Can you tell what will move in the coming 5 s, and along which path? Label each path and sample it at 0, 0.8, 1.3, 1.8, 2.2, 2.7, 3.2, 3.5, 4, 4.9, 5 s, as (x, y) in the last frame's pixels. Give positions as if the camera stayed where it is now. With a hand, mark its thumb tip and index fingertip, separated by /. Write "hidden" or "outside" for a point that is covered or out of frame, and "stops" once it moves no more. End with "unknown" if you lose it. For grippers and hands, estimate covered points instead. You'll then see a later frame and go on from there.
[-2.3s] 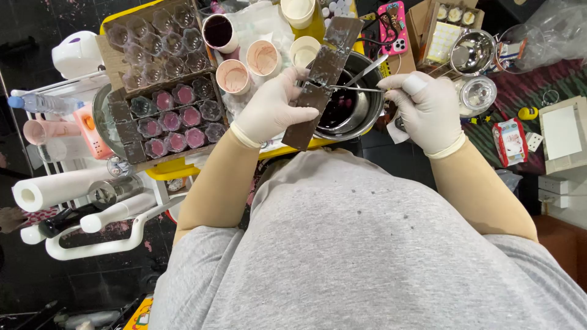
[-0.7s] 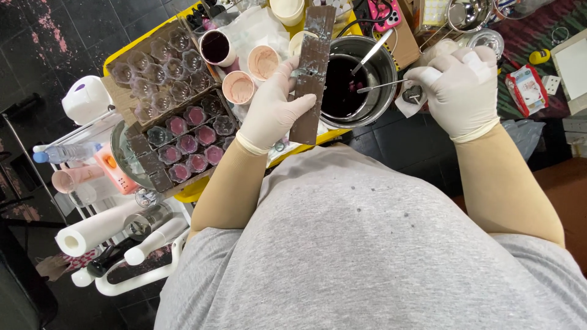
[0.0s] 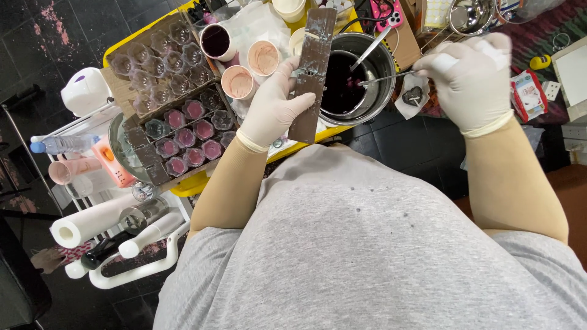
brown slotted cardboard strip: (312, 75) (314, 76) (316, 77) (316, 76) (317, 77) (327, 75) (322, 87) (323, 89) (325, 93) stops
thin metal scraping tool: (405, 73) (402, 68) (407, 71) (395, 69) (410, 62) (375, 77) (361, 108) (373, 94) (360, 105) (367, 96) (370, 94)
left hand: (312, 97)/(307, 56) (312, 100)/(308, 58) (314, 101)/(311, 59) (313, 100)/(308, 58) (314, 100)/(308, 58) (318, 96)/(315, 66) (316, 100)/(314, 67) (316, 105)/(316, 70) (316, 109)/(318, 74) (317, 114)/(322, 80) (317, 113)/(321, 79)
right hand: (429, 74)/(428, 75) (417, 66)/(422, 66) (436, 72)/(430, 73) (420, 74)/(418, 69) (444, 64)/(439, 63) (393, 81)/(394, 79) (373, 114)/(376, 109) (384, 102)/(388, 99) (373, 114)/(375, 108) (376, 104)/(379, 99) (381, 101)/(383, 96)

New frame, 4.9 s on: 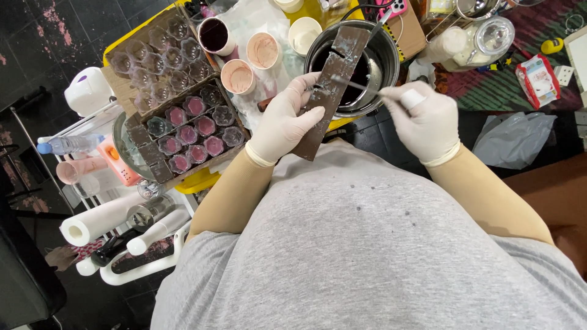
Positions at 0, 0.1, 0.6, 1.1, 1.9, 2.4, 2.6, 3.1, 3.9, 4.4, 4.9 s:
brown slotted cardboard strip: (330, 92) (331, 92) (330, 93) (335, 97) (339, 96) (338, 96) (338, 98) (335, 95) (336, 98) (340, 102) (342, 94)
thin metal scraping tool: (372, 91) (376, 89) (374, 99) (372, 87) (381, 82) (376, 90) (375, 88) (372, 98) (373, 99) (378, 83) (363, 111)
left hand: (321, 111)/(325, 76) (321, 110)/(325, 75) (322, 112)/(325, 77) (329, 111)/(336, 78) (330, 113)/(335, 76) (328, 112)/(333, 79) (328, 114)/(333, 81) (326, 111)/(331, 79) (327, 114)/(332, 82) (330, 118)/(337, 88) (332, 113)/(336, 80)
right hand: (382, 99)/(385, 93) (387, 95)/(389, 90) (387, 105)/(388, 100) (392, 93)/(391, 90) (394, 90)/(394, 84) (387, 100)/(387, 93) (386, 97)/(387, 90) (382, 107)/(383, 100) (385, 107)/(385, 100) (387, 95)/(388, 88) (375, 118)/(374, 111)

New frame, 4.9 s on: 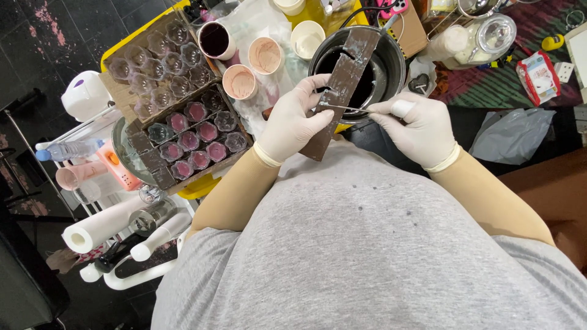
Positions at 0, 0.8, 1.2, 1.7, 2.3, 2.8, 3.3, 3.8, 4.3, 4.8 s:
brown slotted cardboard strip: (340, 93) (339, 94) (339, 93) (341, 94) (341, 88) (340, 92) (334, 94) (334, 96) (329, 105) (322, 110)
thin metal scraping tool: (361, 110) (366, 99) (363, 108) (368, 108) (393, 99) (380, 109) (384, 95) (389, 89) (395, 80) (394, 82)
left hand: (331, 113)/(334, 79) (330, 113)/(334, 81) (330, 114)/(327, 74) (331, 114)/(330, 70) (331, 112)/(333, 70) (332, 115)/(337, 77) (326, 117)/(331, 78) (323, 119)/(328, 79) (317, 127)/(325, 88) (313, 131)/(320, 93)
right hand: (373, 118)/(373, 110) (378, 106)/(378, 100) (374, 115)/(375, 108) (380, 116)/(380, 108) (404, 106)/(404, 100) (391, 116)/(392, 109) (394, 102)/(396, 99) (398, 97)/(401, 93) (403, 90)/(404, 84) (401, 91)/(403, 88)

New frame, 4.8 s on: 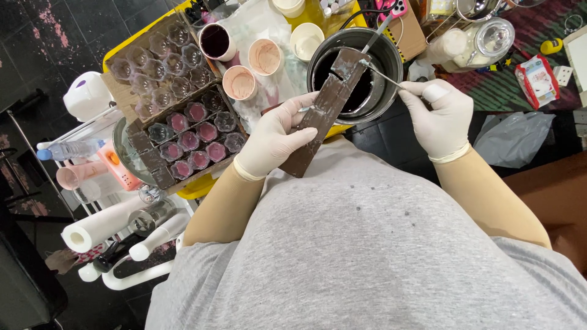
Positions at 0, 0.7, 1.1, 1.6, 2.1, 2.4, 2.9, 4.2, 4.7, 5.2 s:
brown slotted cardboard strip: (323, 111) (317, 106) (318, 94) (317, 109) (312, 108) (317, 110) (317, 111) (312, 119) stops
thin metal scraping tool: (394, 83) (397, 82) (378, 102) (375, 99) (383, 91) (369, 109) (376, 98) (383, 92) (369, 104) (384, 88)
left hand: (314, 132)/(321, 95) (308, 127)/(313, 88) (311, 119)/(314, 79) (320, 107)/(323, 95) (316, 102)/(321, 92) (321, 108)/(325, 97) (321, 110)/(329, 85) (323, 105)/(332, 89) stops
right hand: (401, 92)/(403, 90) (402, 93)/(402, 87) (388, 108)/(389, 101) (384, 105)/(385, 99) (391, 96)/(394, 93) (377, 114)/(379, 108) (383, 103)/(385, 97) (390, 98)/(393, 92) (376, 109)/(378, 104) (390, 93)/(393, 89)

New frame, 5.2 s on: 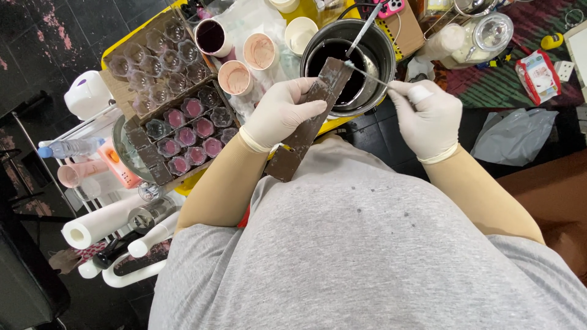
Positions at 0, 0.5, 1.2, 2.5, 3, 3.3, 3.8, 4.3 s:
thin metal scraping tool: (383, 85) (374, 99) (376, 93) (369, 98) (372, 94) (379, 88) (382, 87) (368, 96)
left hand: (322, 106)/(332, 86) (320, 103)/(329, 83) (322, 105)/(332, 83) (323, 107)/(331, 71) (325, 105)/(335, 76) stops
right hand: (389, 90)/(392, 86) (381, 106)/(383, 99) (384, 99)/(386, 95) (377, 104)/(379, 96) (378, 101)/(380, 94) (387, 95)/(388, 89) (389, 94)/(390, 87) (376, 103)/(378, 96)

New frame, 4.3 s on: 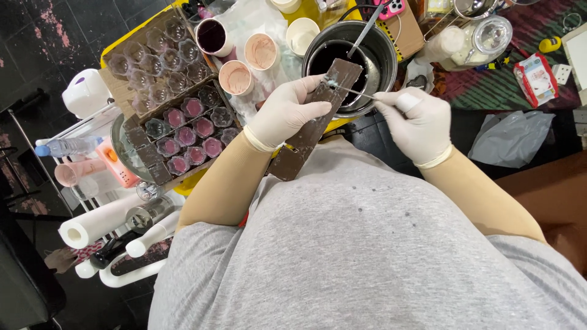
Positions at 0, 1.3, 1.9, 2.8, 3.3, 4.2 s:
brown slotted cardboard strip: (316, 119) (320, 122) (297, 104) (299, 109) stops
thin metal scraping tool: (369, 96) (378, 89) (398, 76) (406, 66) (402, 56) (394, 57)
left hand: (327, 107)/(340, 77) (332, 111)/(345, 86) (306, 85)/(312, 61) (306, 87)/(310, 61) (305, 88)/(311, 66) (304, 91)/(310, 67)
right hand: (376, 103)/(379, 96) (385, 93)/(388, 87) (412, 84)/(413, 78) (446, 61)/(427, 68) (441, 54)/(430, 59) (426, 63)/(418, 58)

